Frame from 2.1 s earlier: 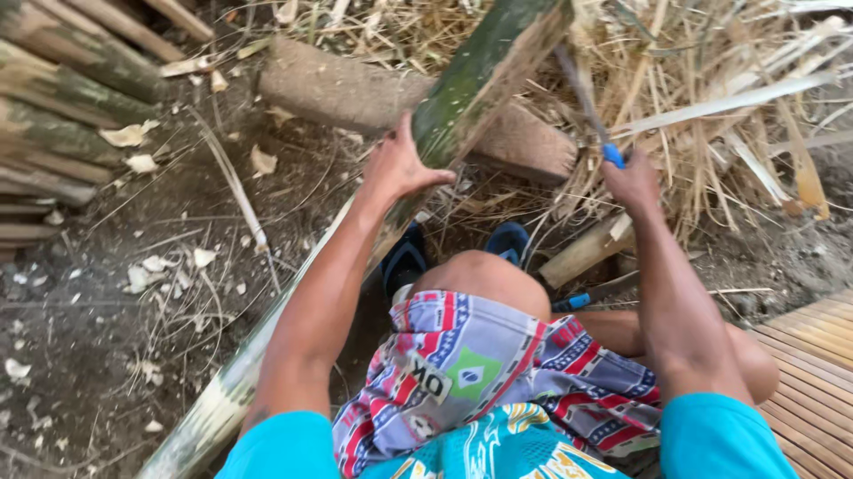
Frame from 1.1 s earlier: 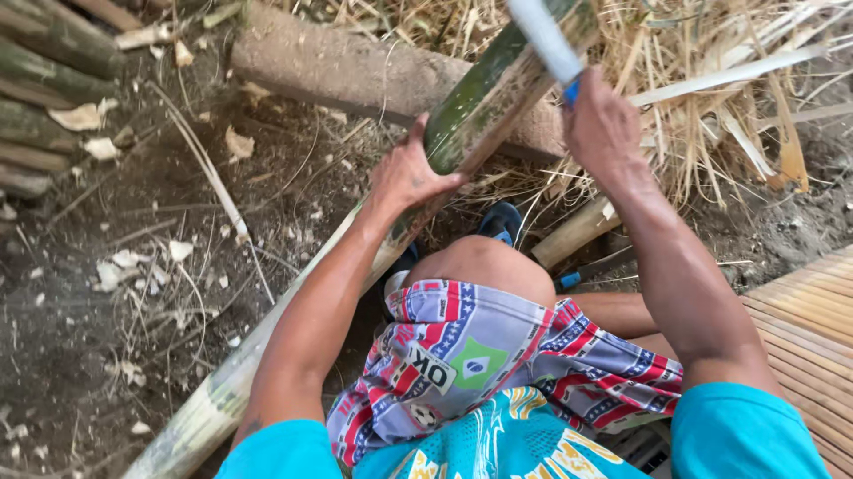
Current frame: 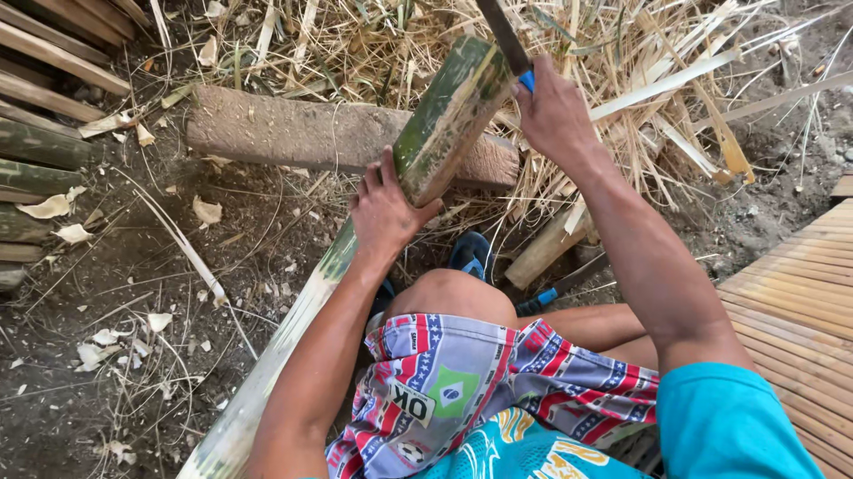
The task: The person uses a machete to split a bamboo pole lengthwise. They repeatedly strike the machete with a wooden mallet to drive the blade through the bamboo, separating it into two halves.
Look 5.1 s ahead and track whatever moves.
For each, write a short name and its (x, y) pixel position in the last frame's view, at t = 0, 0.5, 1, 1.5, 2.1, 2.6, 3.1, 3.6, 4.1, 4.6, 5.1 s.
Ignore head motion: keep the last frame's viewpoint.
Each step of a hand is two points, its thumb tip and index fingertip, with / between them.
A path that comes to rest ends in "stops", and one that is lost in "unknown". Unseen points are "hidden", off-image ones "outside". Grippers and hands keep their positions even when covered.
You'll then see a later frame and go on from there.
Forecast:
long green bamboo pole: (331, 273) (331, 270) (328, 272) (323, 266) (330, 257) (333, 257) (332, 258) (334, 259) (332, 260) (315, 258) (317, 263)
broad machete with blue handle: (504, 33) (493, 28) (500, 59) (496, 59) (476, 41) (485, 46) (483, 80) (478, 88) (466, 68) (449, 18) (470, 56)
left hand: (442, 206)/(382, 146) (437, 207)/(382, 147) (431, 205)/(375, 149) (424, 202)/(373, 142) (412, 197)/(377, 141) (406, 189)/(369, 136) (414, 200)/(371, 125) (409, 209)/(373, 139) (405, 200)/(376, 134) (416, 213)/(376, 139) (418, 217)/(382, 143)
right hand: (517, 86)/(533, 80) (510, 74)/(527, 72) (527, 119)/(543, 117) (523, 135)/(539, 131) (503, 118)/(512, 118) (512, 120)/(521, 114) (514, 153)/(530, 147) (505, 163)/(519, 157) (498, 149)/(507, 136) (470, 86)/(485, 82) (493, 135)/(506, 126)

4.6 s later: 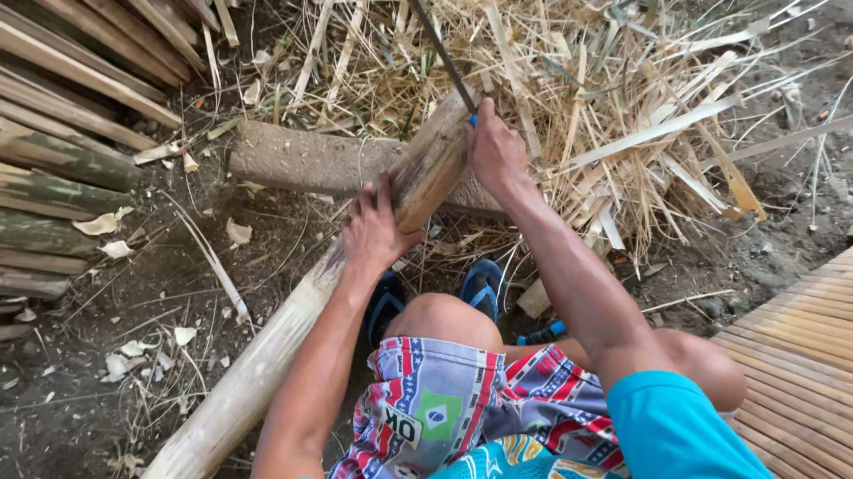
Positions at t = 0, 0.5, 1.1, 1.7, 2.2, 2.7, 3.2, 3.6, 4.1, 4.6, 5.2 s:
long green bamboo pole: (320, 286) (323, 290) (317, 295) (321, 296) (315, 293) (315, 285) (318, 279) (315, 279) (297, 286) (277, 283) (279, 277)
broad machete with blue handle: (446, 60) (468, 92) (472, 111) (479, 101) (488, 145) (450, 101) (435, 78) (455, 131) (462, 137) (453, 147) (461, 172)
left hand: (419, 241)/(379, 172) (420, 245)/(385, 175) (413, 242)/(384, 171) (415, 239)/(389, 169) (407, 232)/(386, 169) (418, 241)/(381, 174) (413, 235)/(375, 173) (416, 238)/(376, 173) (411, 225)/(373, 160) (394, 224)/(353, 161) (390, 218)/(348, 147)
right hand: (468, 121)/(482, 116) (492, 165)/(504, 157) (493, 188)/(506, 186) (492, 170)/(505, 165) (506, 218)/(519, 212) (469, 169)/(484, 163) (458, 161)/(470, 156) (474, 201)/(487, 189) (479, 206)/(490, 198) (474, 221)/(487, 207) (475, 234)/(488, 220)

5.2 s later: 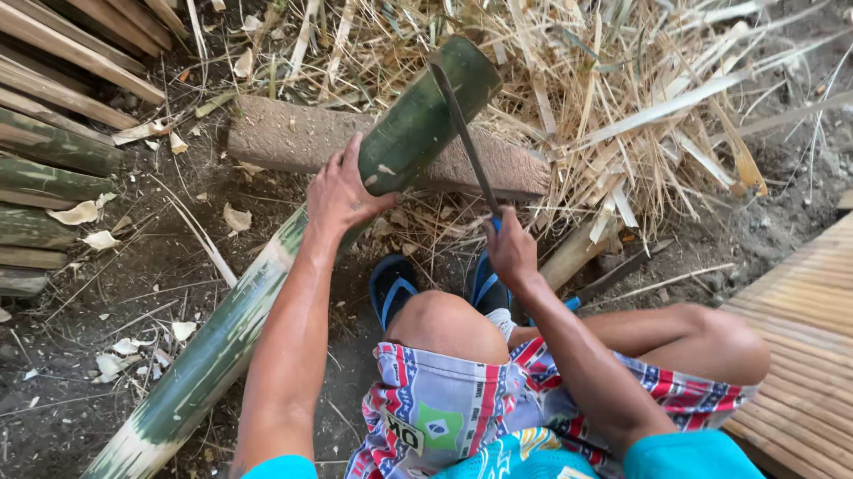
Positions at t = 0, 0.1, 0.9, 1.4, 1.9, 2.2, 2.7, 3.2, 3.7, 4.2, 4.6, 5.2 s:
long green bamboo pole: (287, 259) (284, 261) (287, 272) (287, 274) (300, 295) (327, 283) (399, 201) stops
broad machete with blue handle: (471, 153) (465, 127) (471, 156) (465, 154) (506, 143) (587, 157) (785, 177) (716, 174) (709, 184) stops
pointed machete with blue and black handle: (602, 282) (602, 282) (602, 282) (602, 282) (602, 282) (602, 282) (602, 282) (602, 282) (619, 214) (678, 178) (714, 132) (683, 122)
short pale bamboo mallet: (570, 254) (570, 254) (570, 254) (570, 254) (570, 254) (570, 254) (570, 254) (570, 254) (570, 254) (570, 254) (570, 254) (561, 189)
left hand: (399, 200)/(356, 126) (399, 203)/(361, 130) (411, 216)/(374, 142) (406, 211)/(370, 142) (413, 229)/(391, 165) (422, 200)/(404, 135) (559, 187)/(568, 146) (556, 228)/(555, 205) (557, 224)/(556, 205) (559, 227)/(560, 202) (564, 191)/(555, 176) (559, 180)/(548, 168)
right hand: (485, 217)/(499, 203) (482, 195)/(497, 184) (481, 224)/(495, 211) (479, 222)/(491, 206) (486, 204)/(500, 194) (521, 213)/(528, 204) (597, 207)/(633, 191) (600, 190)/(620, 192) (599, 234)/(583, 238) (622, 189)/(637, 191) (630, 154)/(620, 159) (523, 189)/(559, 198)

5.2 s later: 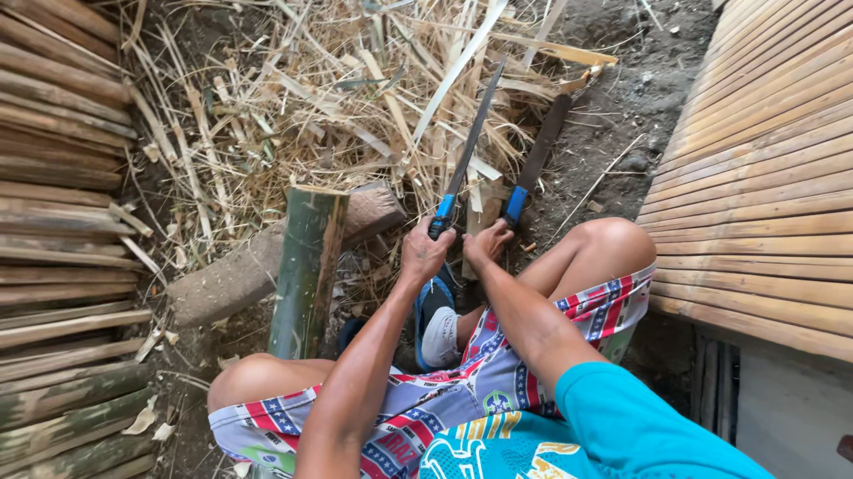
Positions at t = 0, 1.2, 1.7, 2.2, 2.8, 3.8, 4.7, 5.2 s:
pointed machete with blue and black handle: (468, 153) (324, 162) (352, 198) (352, 242) (343, 300) outside outside outside
short pale bamboo mallet: (480, 224) (364, 138) (401, 151) (397, 177) (384, 192) (396, 285) (401, 230) (338, 250)
left hand: (451, 231)/(441, 225) (355, 238)/(351, 237) (358, 251)/(338, 229) (349, 244)/(323, 221) (366, 239)/(336, 227) (212, 353)/(226, 337) (259, 360)/(275, 339) (223, 296)/(230, 288)
right hand: (464, 235)/(499, 222) (360, 131)/(320, 134) (396, 209)/(402, 193) (393, 213)/(401, 197) (397, 235)/(399, 216) (441, 304)/(440, 266) (438, 215)/(446, 167) (404, 265)/(406, 201)

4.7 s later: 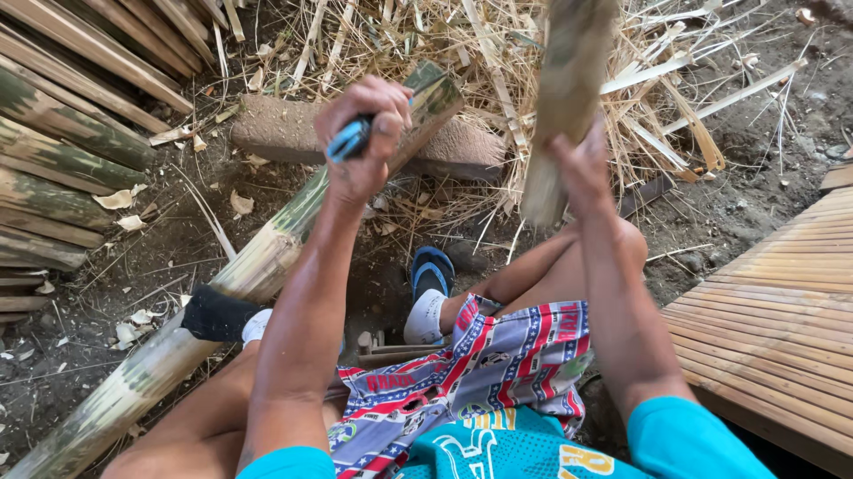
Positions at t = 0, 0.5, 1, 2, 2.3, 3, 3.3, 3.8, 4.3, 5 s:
long green bamboo pole: (247, 273) (247, 273) (247, 273) (223, 269) (203, 278) (315, 205) (326, 209) (306, 219) (293, 229) (298, 224)
pointed machete with blue and black handle: (380, 117) (380, 60) (314, 87) (193, 173) (195, 191) (300, 86) (312, 104) (260, 131) (229, 147) (157, 195)
short pale bamboo mallet: (566, 93) (464, 104) (401, 140) (427, 107) (290, 205) (516, 69) (408, 136) (625, 42) (453, 98) (410, 119)
left hand: (390, 115)/(396, 116) (404, 34)/(398, 40) (290, 25)/(294, 33) (99, 135)/(108, 152) (152, 142)/(160, 158) (229, 25)/(250, 40) (240, 44)/(259, 59) (168, 95)/(191, 114) (149, 83)/(170, 107) (10, 149)/(35, 171)
right hand: (546, 135)/(570, 105) (471, 169)/(500, 121) (415, 189)/(424, 139) (421, 146)/(439, 114) (307, 252)/(321, 207) (505, 97)/(558, 65) (429, 165)/(457, 129) (520, 97)/(543, 72) (459, 148)/(475, 132) (413, 158)/(419, 126)

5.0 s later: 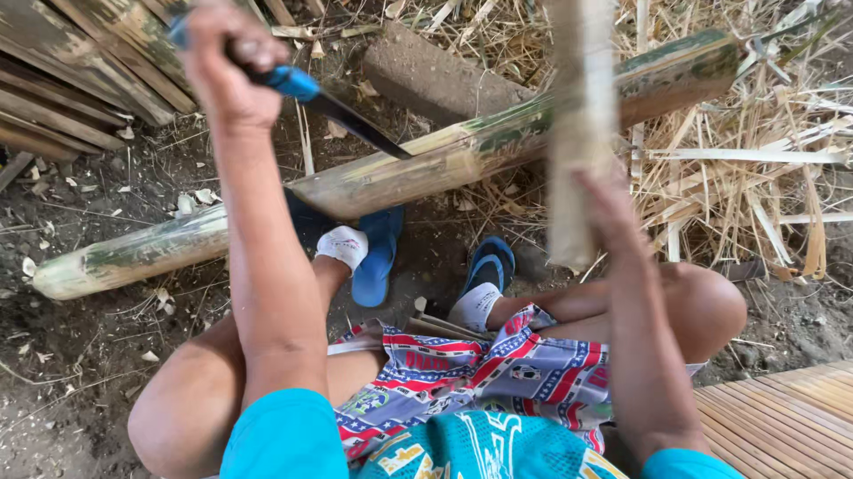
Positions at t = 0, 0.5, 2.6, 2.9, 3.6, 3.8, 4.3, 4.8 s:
long green bamboo pole: (393, 173) (413, 168) (534, 97) (533, 99) (531, 103) (521, 108) (568, 95) (607, 40)
pointed machete with blue and black handle: (324, 104) (355, 102) (383, 56) (369, 63) (337, 81) (310, 101) (402, 61) (508, 56)
short pale bamboo mallet: (582, 126) (400, 169) (731, 61) (483, 128) (484, 119) (680, 65) (417, 155) (598, 39)
left hand: (226, 7)/(233, 37) outside/(335, 21) outside/(295, 1) unknown
right hand: (572, 168)/(581, 135) (397, 208)/(414, 175) (631, 109)/(630, 110) (507, 169)/(508, 156) (501, 163)/(501, 155) (631, 104)/(622, 106) (411, 184)/(442, 150) (566, 86)/(615, 61)

